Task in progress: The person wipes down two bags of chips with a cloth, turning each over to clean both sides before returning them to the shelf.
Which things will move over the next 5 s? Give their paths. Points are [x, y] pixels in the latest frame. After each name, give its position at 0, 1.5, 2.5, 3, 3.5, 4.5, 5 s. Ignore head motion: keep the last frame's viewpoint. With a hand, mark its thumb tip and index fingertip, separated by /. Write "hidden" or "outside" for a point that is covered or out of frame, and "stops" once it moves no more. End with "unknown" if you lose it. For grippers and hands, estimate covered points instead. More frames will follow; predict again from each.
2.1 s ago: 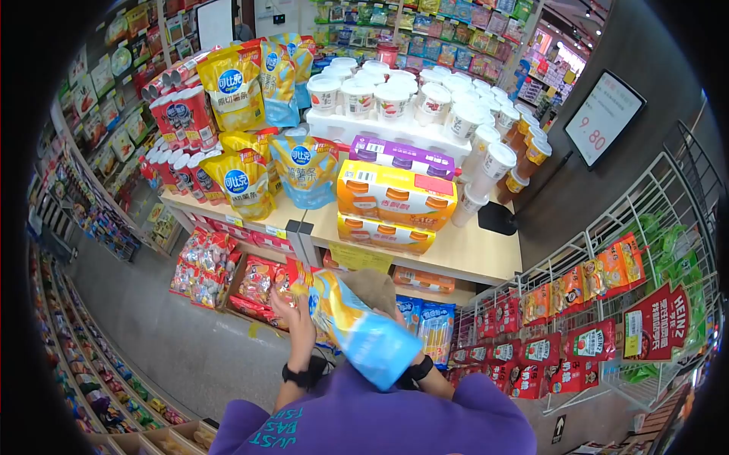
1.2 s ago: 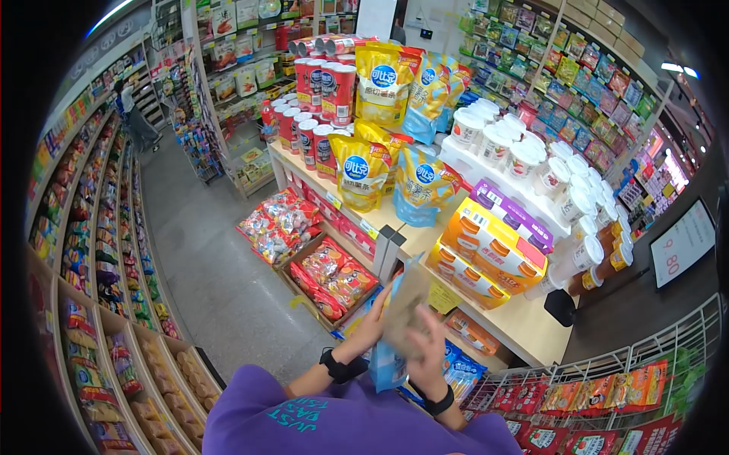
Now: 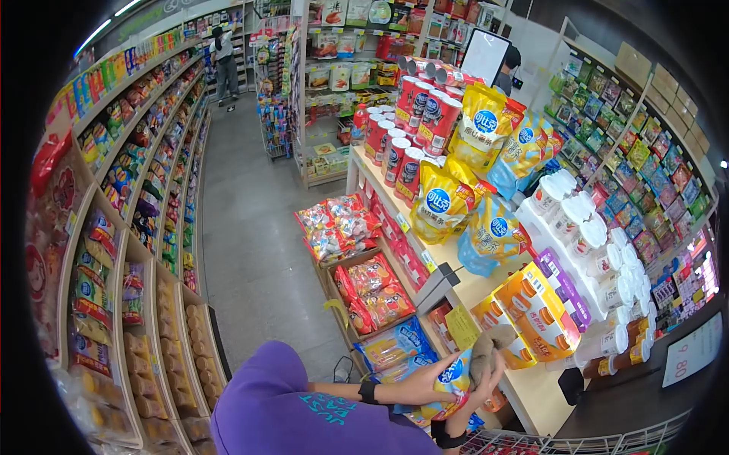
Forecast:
blue and yellow chip bag: [451, 381] [445, 356] [370, 282] [351, 276] [375, 291] [386, 307] [408, 313]
brown cleaning cloth: [487, 353] [480, 367] [407, 303] [389, 292] [393, 313] [411, 327] [417, 325]
left hand: [454, 394]/[457, 349] [452, 353]/[456, 340] [410, 308]/[417, 301] [365, 267]/[373, 260] [372, 295]/[377, 284] [370, 285]/[385, 289] [380, 306]/[400, 299]
right hand: [468, 372]/[480, 358] [459, 391]/[486, 361] [450, 354]/[469, 301] [430, 316]/[445, 270] [384, 326]/[407, 293] [403, 339]/[415, 315] [402, 337]/[420, 329]

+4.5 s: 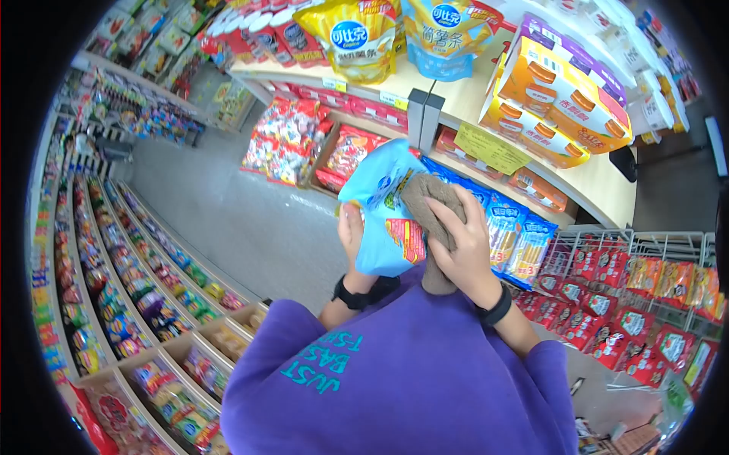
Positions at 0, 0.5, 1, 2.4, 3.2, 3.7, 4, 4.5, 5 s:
blue and yellow chip bag: [385, 207] [416, 206] [461, 211] [531, 287] [493, 314] [558, 294] [577, 292] hidden hidden
brown cleaning cloth: [433, 218] [439, 214] hidden [563, 301] [540, 350] [573, 335] [607, 303] [576, 366] [569, 368]
left hand: [345, 200]/[367, 184] [374, 226]/[393, 188] [413, 269]/[420, 225] [518, 323]/[513, 307] [481, 356]/[480, 348] [531, 330]/[532, 312] [553, 314]/[559, 300] unknown
right hand: [434, 236]/[427, 203] [432, 244]/[447, 218] [523, 197]/[523, 184] [561, 298]/[564, 288] [544, 336]/[546, 325] [571, 320]/[577, 298] [591, 310]/[600, 288] [582, 327]/[588, 311] [572, 325]/[575, 310]

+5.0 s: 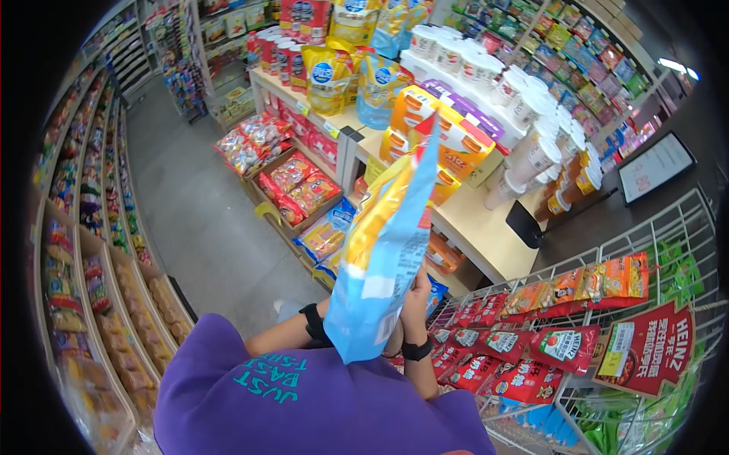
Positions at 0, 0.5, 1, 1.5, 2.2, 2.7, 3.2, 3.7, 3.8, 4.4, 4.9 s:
blue and yellow chip bag: hidden hidden [328, 228] [335, 250] [320, 247] [317, 239] [330, 249] [310, 264] [307, 260] [302, 259] [316, 249]
brown cleaning cloth: [393, 339] [365, 319] [365, 260] [338, 293] [337, 285] [332, 290] [336, 289] [391, 222] [390, 223] [379, 257] [367, 297]
right hand: [391, 274]/[394, 255] [364, 258]/[365, 241] [362, 263]/[368, 245] [342, 311]/[329, 298] [338, 299]/[329, 282] [333, 311]/[324, 290] [350, 298]/[334, 276] [399, 213]/[399, 193] [394, 223]/[393, 200] [380, 264]/[373, 244] [375, 266]/[376, 262]

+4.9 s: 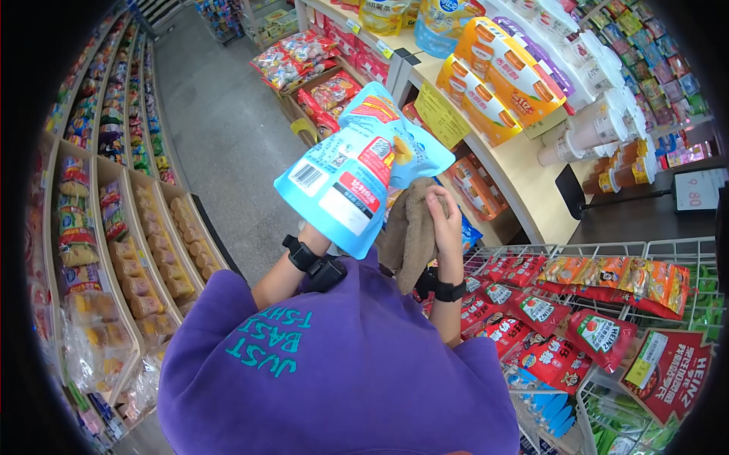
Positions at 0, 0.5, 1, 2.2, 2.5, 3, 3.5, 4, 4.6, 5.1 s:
blue and yellow chip bag: [359, 168] [402, 188] [441, 193] [409, 153] [432, 153] [442, 166] [396, 155] [360, 128] [304, 89] [317, 75]
brown cleaning cloth: [410, 230] [438, 259] [460, 260] [464, 181] [447, 216] [452, 234] [412, 192] [364, 147] [380, 97] [377, 88]
right hand: [426, 196]/[426, 192] [464, 219]/[463, 199] [484, 221]/[484, 206] [471, 163]/[482, 152] [477, 166]/[460, 158] [461, 190]/[453, 182] [441, 177]/[449, 168] [366, 124]/[368, 109] [376, 80]/[384, 80] [363, 80]/[375, 69]

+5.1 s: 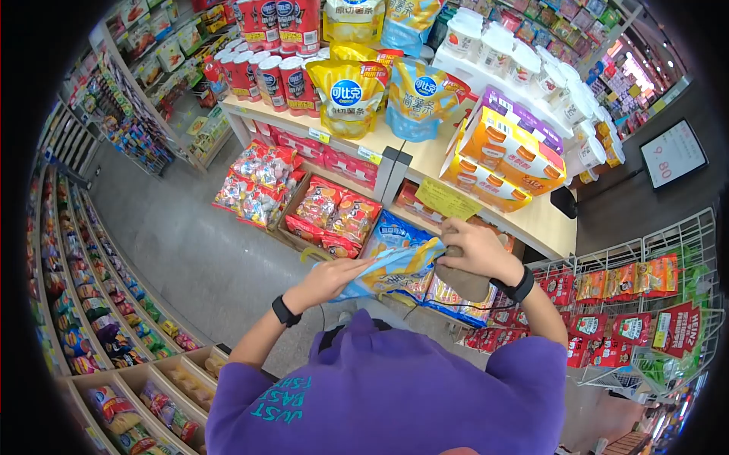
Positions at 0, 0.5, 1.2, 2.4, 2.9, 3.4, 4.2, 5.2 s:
blue and yellow chip bag: [390, 268] [423, 238] [459, 256] [426, 108] [426, 110] [427, 106] [429, 88] [429, 88]
blue and yellow chip bag: [423, 100] [423, 100] [426, 101] [292, 203] [277, 203] [298, 197] [335, 131] [341, 114]
brown cleaning cloth: [465, 271] [501, 242] [523, 245] [457, 95] [450, 94] [447, 90] [396, 129] [422, 130]
left hand: [349, 277]/[373, 261] [398, 233]/[417, 216] [429, 81]/[440, 67] [264, 185]/[268, 179] [259, 187]/[263, 180] [274, 172]/[278, 165] [293, 140]/[261, 99] [295, 160]/[295, 151]
right hand: [446, 264]/[445, 243] [489, 222]/[492, 218] [518, 221]/[522, 220] [444, 68]/[445, 66] [441, 67]/[444, 67] [439, 61]/[443, 61] [383, 87]/[379, 93] [430, 93]/[447, 83]

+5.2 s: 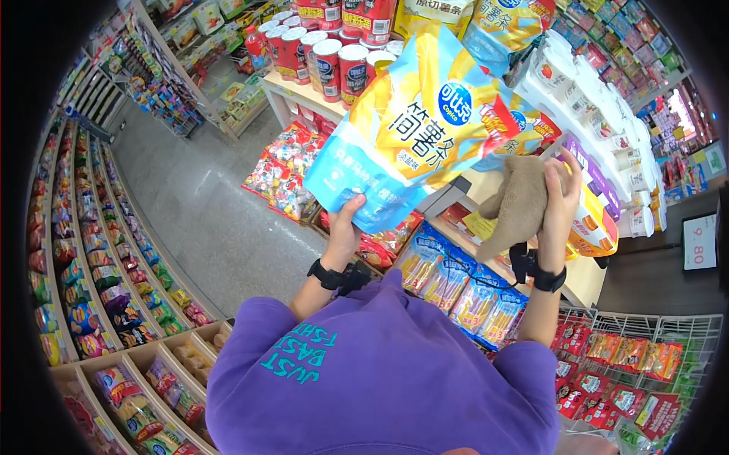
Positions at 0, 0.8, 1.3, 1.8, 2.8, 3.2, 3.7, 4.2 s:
blue and yellow chip bag: [412, 134] [463, 156] [445, 182] [472, 167] [533, 251] [510, 261] [413, 302] [375, 398]
brown cleaning cloth: [516, 202] [396, 222] [545, 148] [561, 226] [582, 307] [457, 388] [511, 393] outside
left hand: [359, 197]/[357, 178] [397, 220]/[368, 190] [393, 238]/[358, 198] [403, 243]/[390, 205] [470, 303]/[468, 269] [433, 324]/[430, 284] [342, 368]/[333, 329] [342, 430]/[352, 441]
right hand: [539, 167]/[553, 151] [407, 236]/[389, 234] [559, 136]/[573, 106] [557, 236]/[574, 219] [584, 307]/[599, 300] [462, 384]/[462, 387] [527, 385]/[551, 392] [412, 430]/[418, 399]

